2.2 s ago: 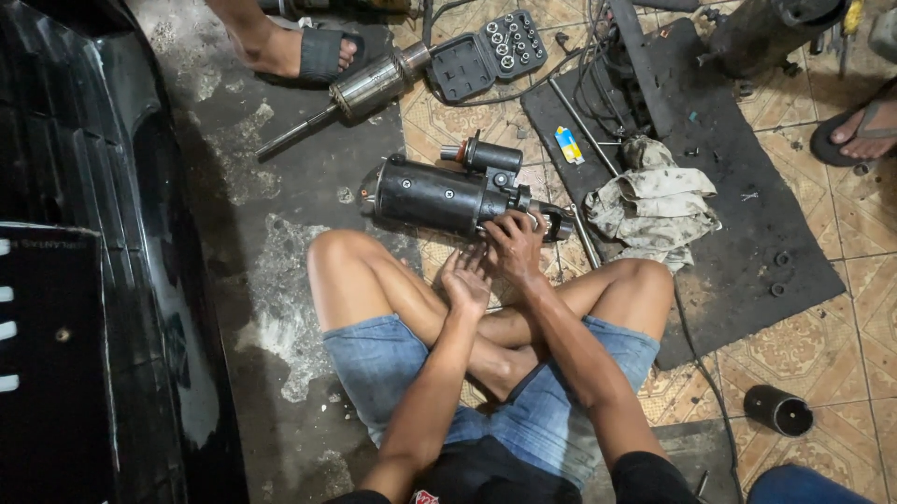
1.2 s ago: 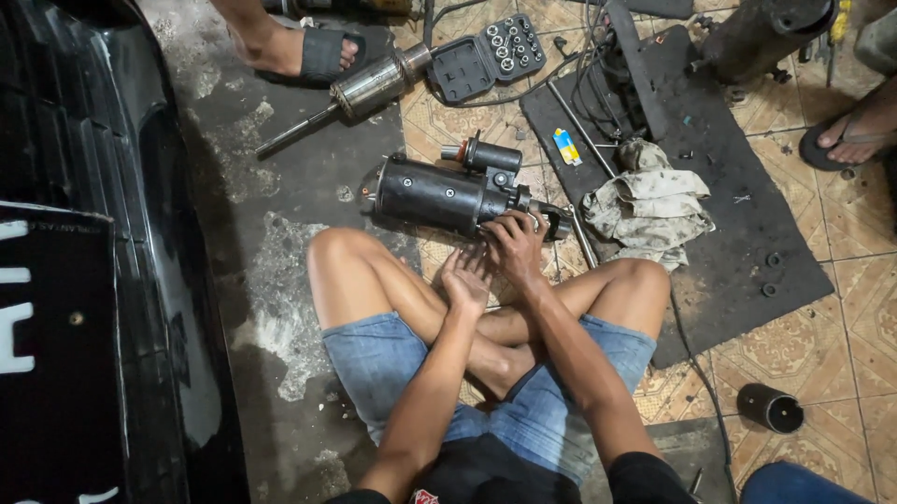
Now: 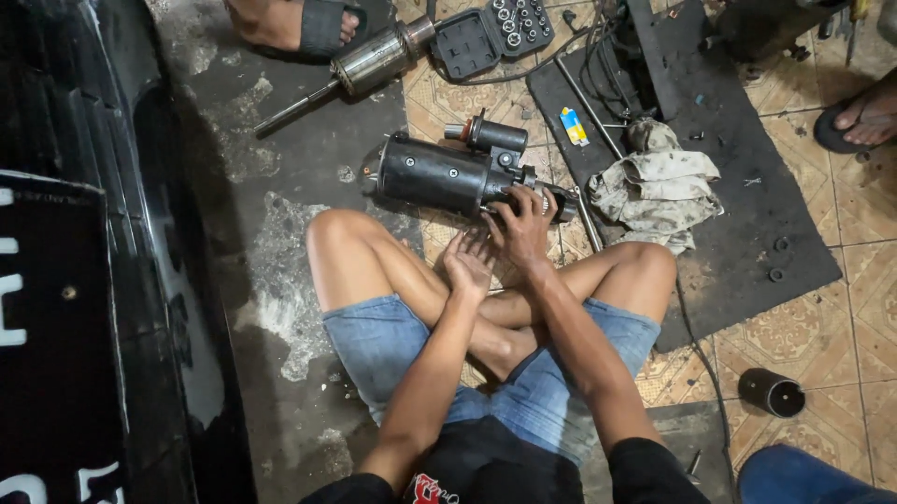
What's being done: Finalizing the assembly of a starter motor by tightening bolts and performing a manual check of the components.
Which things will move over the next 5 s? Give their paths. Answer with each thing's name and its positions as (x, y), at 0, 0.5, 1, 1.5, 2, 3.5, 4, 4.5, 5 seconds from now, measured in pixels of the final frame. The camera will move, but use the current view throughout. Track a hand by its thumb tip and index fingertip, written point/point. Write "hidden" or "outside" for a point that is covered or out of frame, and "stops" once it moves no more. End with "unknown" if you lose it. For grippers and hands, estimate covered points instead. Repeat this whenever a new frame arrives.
left hand: (459, 230)/(472, 226) (474, 225)/(483, 215) (473, 223)/(485, 212) (470, 225)/(484, 218) (472, 229)/(482, 223) (474, 229)/(483, 225) (471, 228)/(481, 224) (475, 230)/(483, 226) (487, 219)/(483, 198)

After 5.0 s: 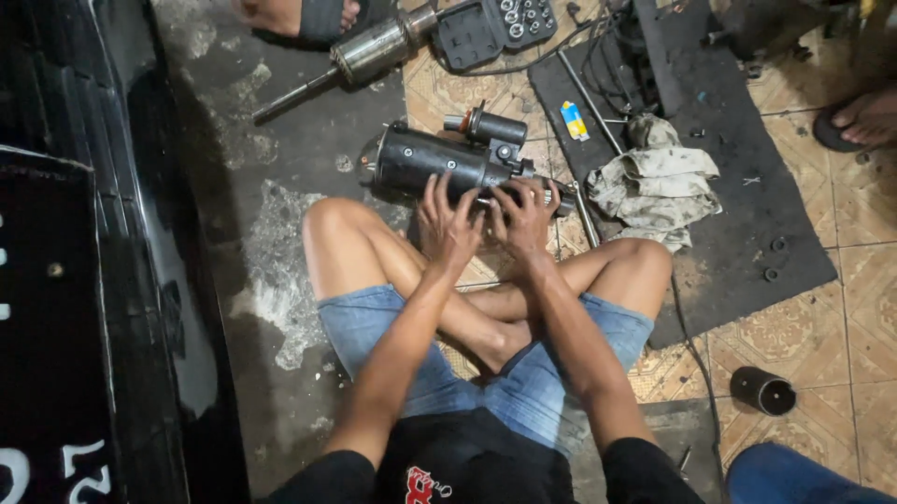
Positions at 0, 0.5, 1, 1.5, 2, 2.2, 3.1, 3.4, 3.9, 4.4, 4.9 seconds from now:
left hand: (482, 214)/(478, 192) (491, 191)/(490, 192) (486, 198)/(489, 192) (470, 214)/(481, 155) stops
right hand: (493, 198)/(492, 188) (518, 194)/(514, 182) (509, 198)/(508, 184) (491, 207)/(491, 195) (496, 207)/(491, 196) (489, 204)/(491, 196) stops

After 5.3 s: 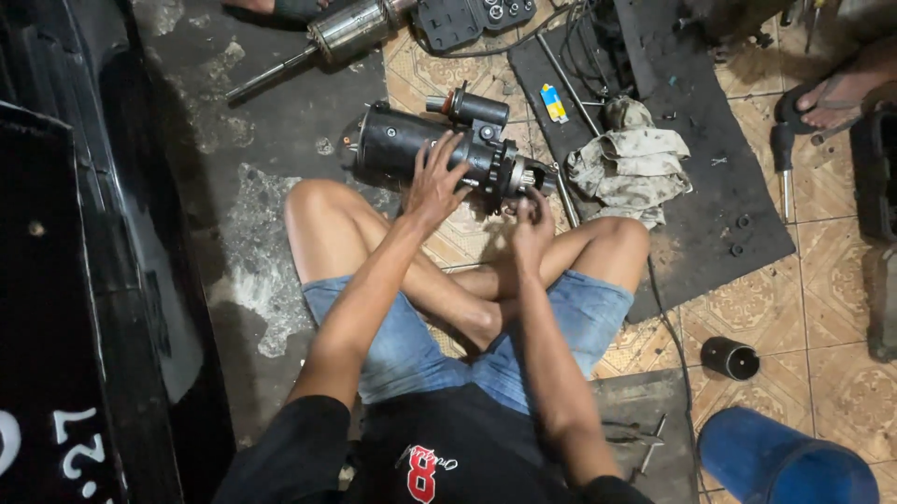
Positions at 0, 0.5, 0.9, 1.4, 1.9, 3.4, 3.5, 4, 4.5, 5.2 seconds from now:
long chrome ratchet wrench: (568, 200) (568, 200) (568, 200) (568, 200) (568, 200) (563, 194) (564, 198) (599, 152) (506, 272) (460, 258)
right hand: (515, 204)/(522, 190) (554, 228)/(564, 201) (496, 196)/(491, 203) (477, 186)/(472, 196) (475, 181)/(473, 195) (566, 195)/(568, 200) (564, 195)/(567, 201) (609, 149)/(621, 140) (512, 232)/(505, 241) (473, 231)/(472, 221)

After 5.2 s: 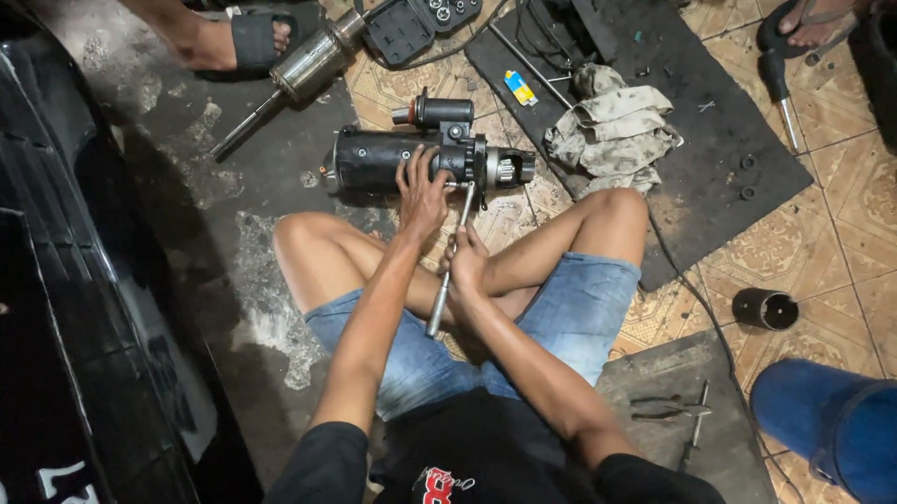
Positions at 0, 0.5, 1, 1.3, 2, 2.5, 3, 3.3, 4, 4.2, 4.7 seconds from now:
long chrome ratchet wrench: (451, 258) (454, 258) (471, 259) (477, 253) (492, 243) (533, 211) (574, 136) (554, 149) stops
left hand: (453, 187)/(447, 180) (453, 188)/(449, 181) (451, 187)/(449, 181) (450, 189)/(448, 182) (455, 191)/(452, 184) (455, 186)/(452, 182) (447, 196)/(419, 150) stops
right hand: (464, 230)/(464, 220) (465, 230)/(467, 220) (473, 227)/(474, 217) (475, 222)/(475, 211) (499, 212)/(501, 202) (545, 183)/(553, 169) (571, 139)/(571, 125) (504, 155)/(507, 144) (449, 184)/(452, 182) (442, 187)/(447, 175) (457, 193)/(454, 182)

